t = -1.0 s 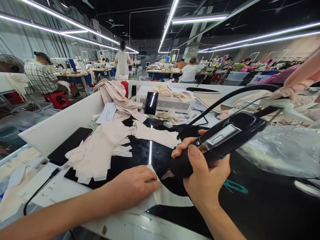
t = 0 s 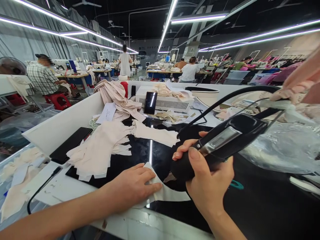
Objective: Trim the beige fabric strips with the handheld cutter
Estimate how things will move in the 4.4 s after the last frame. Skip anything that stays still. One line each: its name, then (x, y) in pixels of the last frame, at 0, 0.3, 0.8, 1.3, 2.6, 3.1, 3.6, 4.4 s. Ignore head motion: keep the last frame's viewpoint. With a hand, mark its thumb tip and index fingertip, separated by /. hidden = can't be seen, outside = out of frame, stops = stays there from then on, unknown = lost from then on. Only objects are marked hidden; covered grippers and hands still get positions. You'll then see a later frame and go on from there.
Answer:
black handheld electric cutter: (220, 143) (241, 146) (240, 148) (236, 147) (256, 130) stops
beige fabric piece: (153, 189) (146, 179) (141, 174) (140, 178) (147, 183) (154, 151) (156, 132) (151, 131)
left hand: (150, 187)/(159, 186) (155, 185)/(164, 187) (155, 190)/(166, 189) (161, 192)/(168, 192) (161, 173)/(158, 174) (148, 121)/(152, 119) (146, 122)/(144, 121) (126, 123)/(128, 124)
right hand: (187, 144)/(200, 137) (201, 146)/(216, 138) (200, 148)/(214, 140) (195, 146)/(210, 139) unknown

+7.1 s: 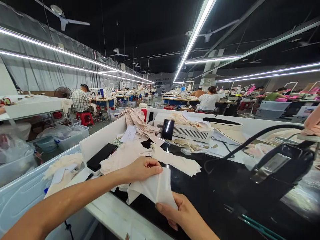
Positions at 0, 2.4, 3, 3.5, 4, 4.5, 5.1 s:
black handheld electric cutter: (270, 173) (266, 172) (265, 193) (252, 200) (251, 198) (252, 199) (255, 199)
beige fabric piece: (153, 185) (165, 198) (161, 195) stops
left hand: (165, 168)/(158, 175) (177, 224)/(179, 217) outside/(179, 235) (180, 226)/(179, 235) (182, 232)/(181, 235) (182, 224)/(182, 225) (175, 223)/(184, 235)
right hand: (153, 201)/(164, 211) (230, 169)/(237, 166) (224, 189)/(236, 183) (214, 194)/(227, 192) (213, 191)/(225, 184) (211, 190)/(225, 185) (211, 189)/(226, 184)

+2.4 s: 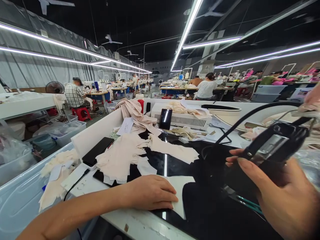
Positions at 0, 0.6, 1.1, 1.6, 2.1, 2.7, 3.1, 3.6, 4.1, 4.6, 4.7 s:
black handheld electric cutter: (265, 153) (267, 175) (259, 185) (250, 181) (250, 181) (251, 181) (248, 181) (254, 180) (247, 178) (243, 177) (243, 177)
left hand: (174, 209)/(177, 201) (181, 224)/(176, 218) (178, 211)/(177, 218) (180, 215)/(178, 218) (179, 208)/(179, 209) (173, 208)/(181, 218) (173, 206)/(180, 215) stops
right hand: (228, 153)/(235, 149) (224, 175)/(235, 168) (212, 181)/(226, 177) (212, 179)/(224, 170) (209, 178)/(224, 170) (209, 177)/(225, 170) (209, 176)/(226, 170) (213, 174)/(228, 167) (209, 173)/(224, 168) (205, 171)/(221, 166) (205, 171)/(220, 167)

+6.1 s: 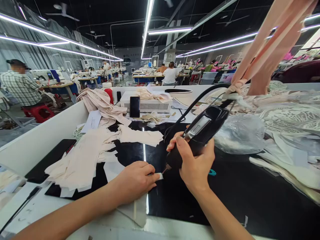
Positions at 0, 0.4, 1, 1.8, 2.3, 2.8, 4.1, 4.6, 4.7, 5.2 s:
black handheld electric cutter: (197, 133) (195, 134) (201, 137) (196, 134) (198, 135) (187, 132) (191, 139) (195, 139) (193, 139) (198, 138)
left hand: (156, 182)/(158, 178) (156, 183)/(156, 179) (156, 183)/(156, 180) (152, 183)/(155, 180) (147, 183)/(148, 183) (148, 181)/(148, 184) (147, 182)/(150, 182) stops
right hand: (174, 134)/(186, 136) (174, 134)/(185, 134) (176, 137)/(187, 137) (172, 136)/(185, 135) (174, 135)/(188, 132) (163, 135)/(178, 130) (167, 141)/(180, 135) (169, 141)/(184, 136) (167, 141)/(182, 136) (172, 139)/(187, 134)

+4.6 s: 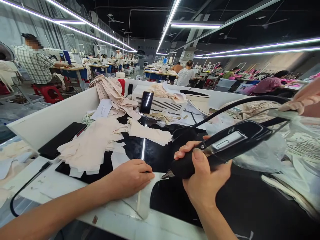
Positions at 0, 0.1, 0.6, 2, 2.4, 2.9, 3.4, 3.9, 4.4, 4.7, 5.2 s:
black handheld electric cutter: (222, 147) (219, 147) (223, 147) (232, 166) (223, 153) (205, 145) (201, 146) (203, 148) (192, 138) (196, 143) (197, 147)
left hand: (152, 179)/(154, 178) (152, 179)/(154, 178) (152, 177)/(154, 178) (152, 205)/(150, 185) (153, 217)/(154, 184) (153, 221)/(154, 187) (150, 211)/(152, 184) (146, 220)/(147, 187) (148, 221)/(149, 188) (149, 226)/(149, 192) (149, 228)/(149, 194)
right hand: (190, 144)/(205, 142) (188, 143)/(203, 141) (193, 142)/(208, 140) (190, 157)/(209, 157) (187, 148)/(203, 146) (176, 141)/(189, 141) (170, 143)/(185, 145) (170, 144)/(189, 142) (163, 138)/(182, 135) (164, 142)/(183, 139) (165, 145)/(185, 141)

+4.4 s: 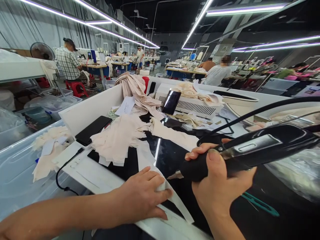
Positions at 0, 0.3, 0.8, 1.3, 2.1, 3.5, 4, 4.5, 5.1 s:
black handheld electric cutter: (245, 151) (254, 158) (255, 162) (274, 170) (285, 176) (288, 178) (287, 179) (284, 179) (290, 181)
beige fabric piece: (151, 172) (152, 176) (152, 177) (154, 180) (158, 183) (149, 176) (149, 173) (149, 170) (149, 169)
left hand: (168, 226)/(170, 192) (169, 232)/(171, 197) (169, 233)/(171, 199) outside/(176, 204) outside/(179, 209) (149, 180)/(150, 178) (148, 175)/(148, 173) (172, 195)/(170, 200) (171, 193)/(175, 194)
right hand: (202, 144)/(227, 145) (205, 149)/(229, 149) (206, 152)/(232, 153) (220, 158)/(242, 158) (225, 162)/(250, 161) (228, 163)/(248, 161) (231, 164)/(249, 163) (230, 167)/(246, 165) (231, 168)/(249, 164)

